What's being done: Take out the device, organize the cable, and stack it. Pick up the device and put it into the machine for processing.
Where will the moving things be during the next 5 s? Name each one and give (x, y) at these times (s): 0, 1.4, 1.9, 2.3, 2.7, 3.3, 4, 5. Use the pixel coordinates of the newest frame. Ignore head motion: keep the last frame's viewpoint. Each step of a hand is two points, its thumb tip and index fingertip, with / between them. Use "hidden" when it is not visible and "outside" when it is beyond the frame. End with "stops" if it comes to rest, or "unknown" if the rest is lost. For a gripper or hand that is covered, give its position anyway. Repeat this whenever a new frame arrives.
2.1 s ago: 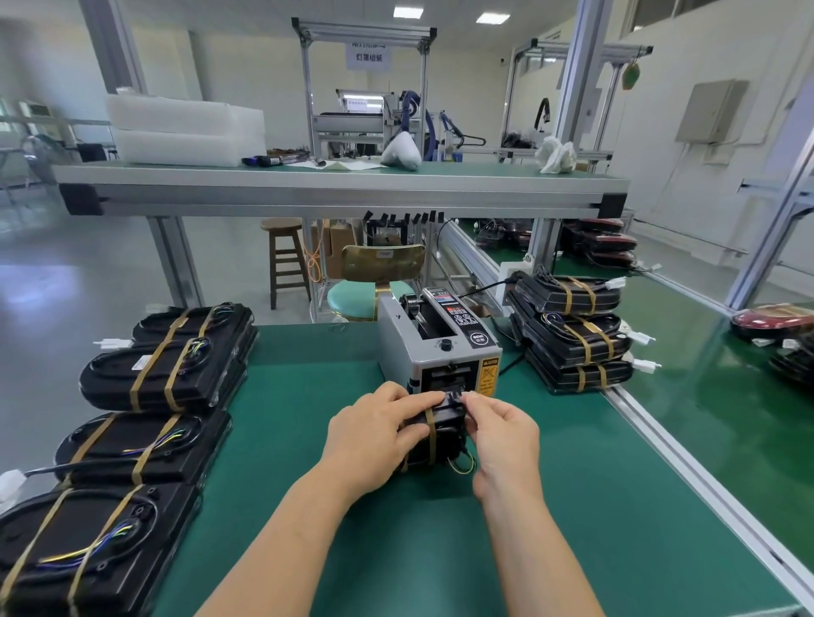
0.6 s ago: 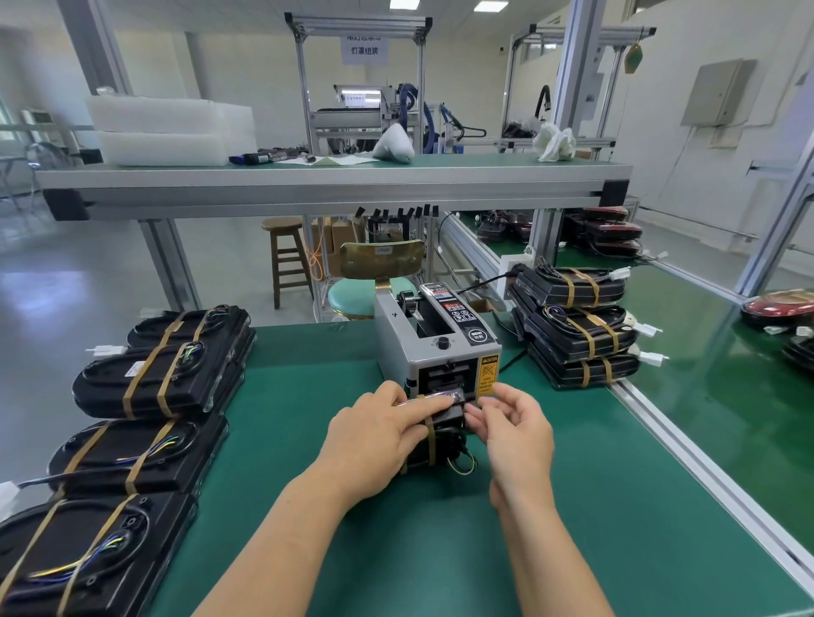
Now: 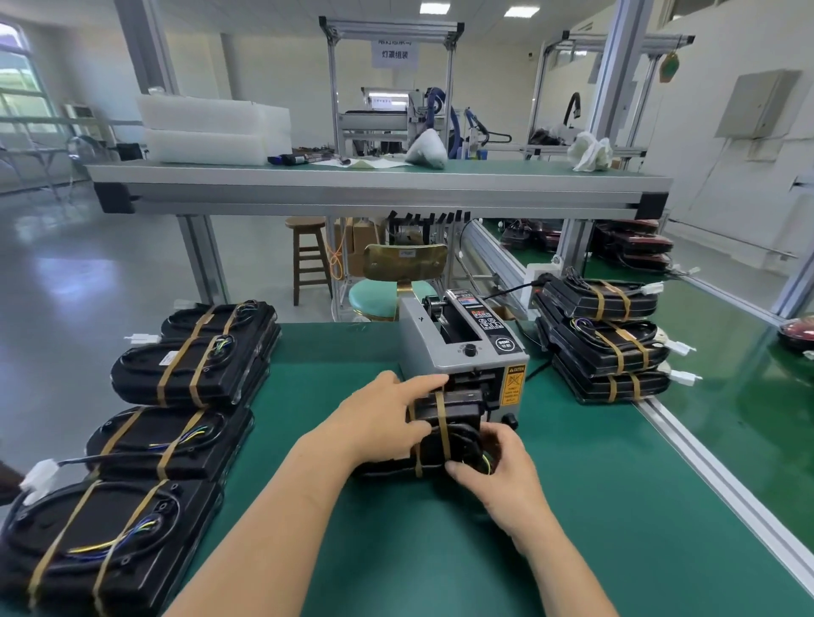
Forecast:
black lamp unit with cable and rubber bands: (426, 435) (208, 433) (205, 431) (150, 410) stops
black lamp unit with cable and rubber bands: (603, 298) (603, 298) (603, 298) (603, 298) (603, 298) (603, 298) (603, 298) (622, 292)
left hand: (430, 417)/(448, 371) (112, 400)/(101, 384) (99, 387)/(50, 390) (182, 348)/(141, 333) (390, 449)/(389, 452) (543, 445)/(550, 440) (570, 434)/(566, 435) (567, 437)/(564, 438)
right hand: (447, 470)/(469, 432) (165, 474)/(213, 424) (167, 480)/(228, 421) (259, 451)/(290, 421) (420, 448)/(414, 448) (544, 431)/(535, 429) (551, 301)/(594, 262) (563, 300)/(587, 268)

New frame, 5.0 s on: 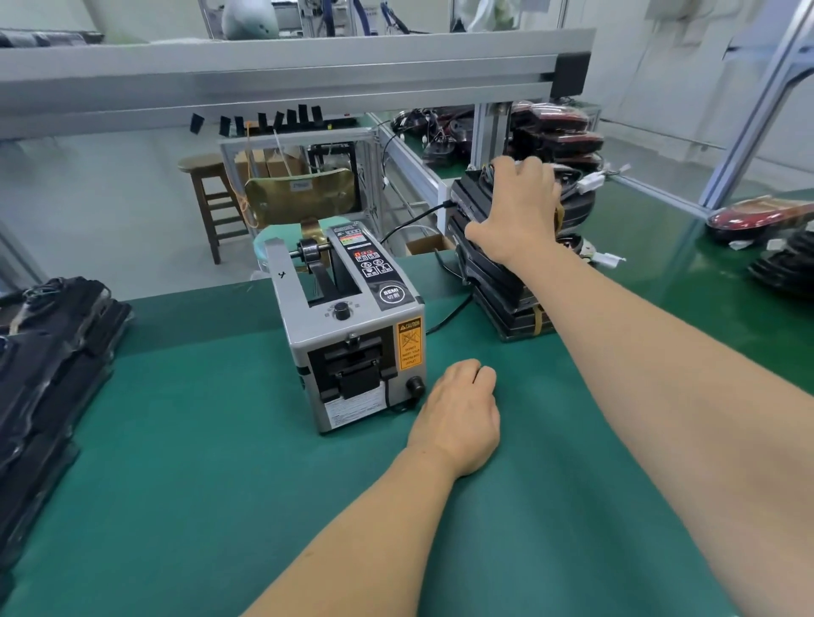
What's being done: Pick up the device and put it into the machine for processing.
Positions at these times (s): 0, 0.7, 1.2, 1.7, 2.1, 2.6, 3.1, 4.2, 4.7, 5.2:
black lamp unit with cable and rubber bands: (528, 200) (494, 414) (384, 452) (164, 485) (179, 476) (188, 490) (214, 489) (231, 464) stops
left hand: (487, 390)/(485, 390) (433, 399)/(469, 413) (348, 442)/(384, 445) (104, 428)/(126, 435) (125, 402)/(137, 431) (81, 409)/(137, 448) (120, 415)/(165, 455) (181, 376)/(180, 411) (179, 381)/(188, 424) (179, 375)/(179, 425)
right hand: (473, 221)/(498, 174) (425, 444)/(482, 385) (336, 439)/(378, 411) (156, 431)/(220, 445) (369, 386)/(362, 388) (370, 357)/(371, 365) (368, 363)/(366, 374) (247, 445)/(216, 447) (256, 450)/(234, 440) (246, 453)/(226, 442)

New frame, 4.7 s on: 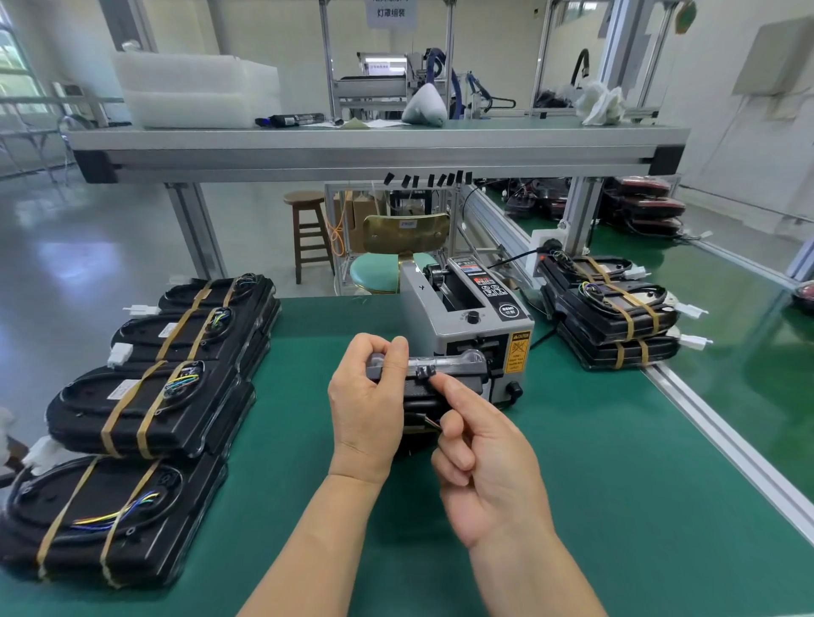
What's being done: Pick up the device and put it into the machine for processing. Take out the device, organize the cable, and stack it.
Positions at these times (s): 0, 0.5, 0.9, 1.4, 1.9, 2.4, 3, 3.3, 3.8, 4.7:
black lamp unit with cable and rubber bands: (422, 397) (419, 395) (420, 397) (412, 395) (386, 394) (377, 388) (378, 388) (379, 391) (379, 388) (444, 417)
left hand: (398, 338)/(396, 367) (396, 334)/(392, 367) (417, 355)/(397, 361) (414, 358)/(390, 361) (407, 361)/(397, 345) (395, 351)/(379, 349) (396, 349)/(381, 349) (417, 374)/(384, 351) (380, 389)/(388, 341) (463, 420)/(437, 384)
right hand: (442, 389)/(427, 381) (437, 388)/(425, 380) (437, 388)/(424, 380) (495, 369)/(496, 349) (436, 376)/(423, 353) (485, 356)/(485, 356) (478, 356)/(482, 352) (482, 353)/(480, 353) (479, 356)/(479, 364) (468, 379)/(473, 391)

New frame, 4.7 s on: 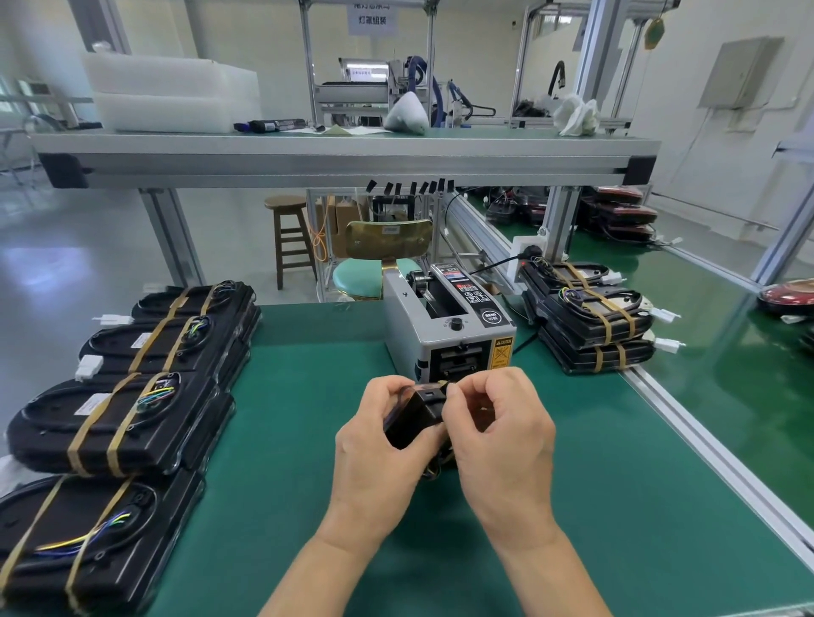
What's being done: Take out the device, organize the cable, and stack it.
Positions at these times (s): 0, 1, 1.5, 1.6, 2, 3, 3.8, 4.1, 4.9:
black lamp unit with cable and rubber bands: (429, 426) (434, 423) (431, 422) (431, 423) (427, 424) (421, 427) (394, 435) (397, 432) (401, 432)
left hand: (448, 428)/(422, 393) (455, 428)/(440, 392) (453, 424)/(439, 393) (451, 424)/(438, 392) (449, 423)/(436, 395) (432, 431)/(434, 395) (361, 417)/(361, 390) (413, 424)/(379, 390) (430, 428)/(402, 388)
right hand: (452, 388)/(457, 399) (461, 390)/(465, 400) (453, 394)/(454, 402) (451, 394)/(452, 402) (448, 400)/(442, 401) (437, 423)/(429, 379) (454, 416)/(451, 392) (469, 390)/(457, 391) (464, 365)/(465, 367)

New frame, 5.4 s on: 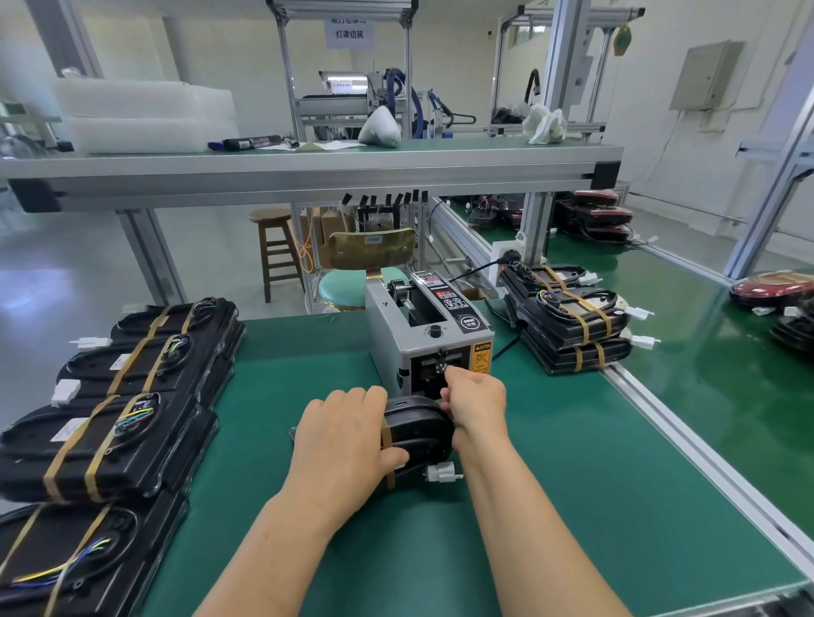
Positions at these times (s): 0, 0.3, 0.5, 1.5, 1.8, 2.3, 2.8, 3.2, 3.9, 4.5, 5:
black lamp unit with cable and rubber bands: (382, 441) (383, 441) (386, 442) (386, 444) (386, 444) (386, 444) (386, 445) (388, 445) (387, 438) (363, 440) (348, 430)
small piece of black tape: (441, 368) (436, 380) (409, 396) (399, 402) (401, 401) (399, 403) (402, 404) (406, 404) hidden hidden hidden
left hand: (412, 438)/(379, 411) (382, 395)/(380, 401) (386, 399)/(382, 384) (390, 413)/(384, 400) (389, 415)/(388, 406) (389, 418)/(388, 407) (389, 415)/(395, 406) (390, 416)/(396, 414) (424, 434)/(418, 384) (418, 448)/(405, 384) (393, 441)/(380, 392)
right hand: (449, 376)/(443, 378) (437, 389)/(440, 393) (414, 398)/(411, 393) (404, 403)/(411, 391) (405, 403)/(411, 394) (407, 407)/(404, 407) (406, 406)/(407, 405) (415, 401)/(407, 399) (443, 414)/(435, 397) (452, 387)/(449, 382) (449, 369)/(450, 374)

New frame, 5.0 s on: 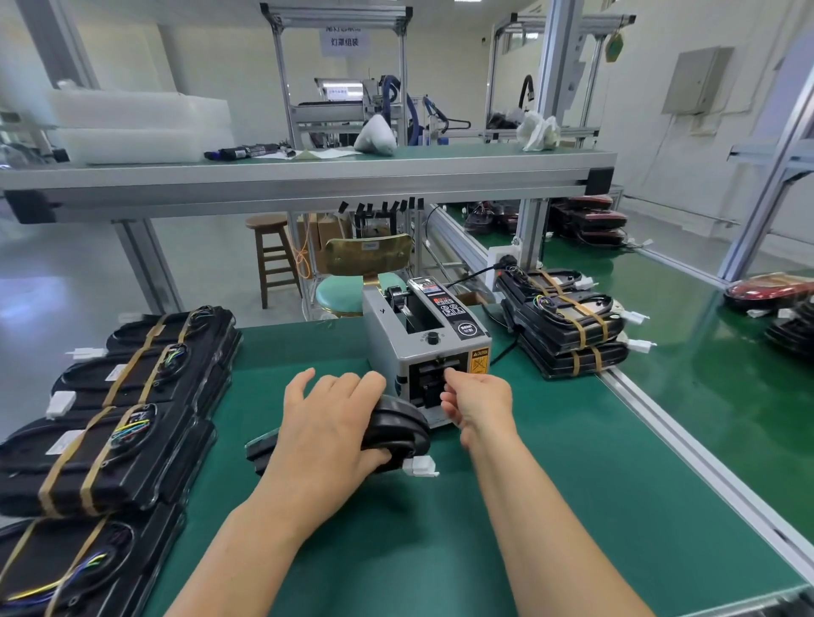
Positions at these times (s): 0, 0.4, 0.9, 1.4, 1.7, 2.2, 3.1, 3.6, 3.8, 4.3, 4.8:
black lamp unit with cable and rubber bands: (346, 439) (395, 442) (384, 445) (379, 447) (379, 448) (380, 449) (382, 444) (389, 444) (371, 450) (381, 431) (378, 439)
small piece of black tape: hidden hidden (397, 378) (384, 389) (387, 390) (388, 391) hidden hidden hidden hidden hidden
left hand: (391, 449)/(377, 400) (398, 442)/(389, 383) (385, 442)/(370, 374) (383, 445)/(371, 382) (383, 443)/(381, 386) (379, 445)/(382, 387) (382, 440)/(389, 379) (380, 436)/(374, 373) (393, 405)/(388, 378) (371, 434)/(376, 374) (347, 462)/(341, 406)
right hand: (447, 376)/(448, 380) (448, 379)/(442, 380) (402, 378)/(399, 382) (391, 380)/(385, 397) (392, 385)/(385, 401) (395, 379)/(388, 384) (421, 393)/(410, 381) (414, 381)/(400, 360) (407, 389)/(389, 375) (456, 380)/(449, 383) (446, 372)/(449, 372)

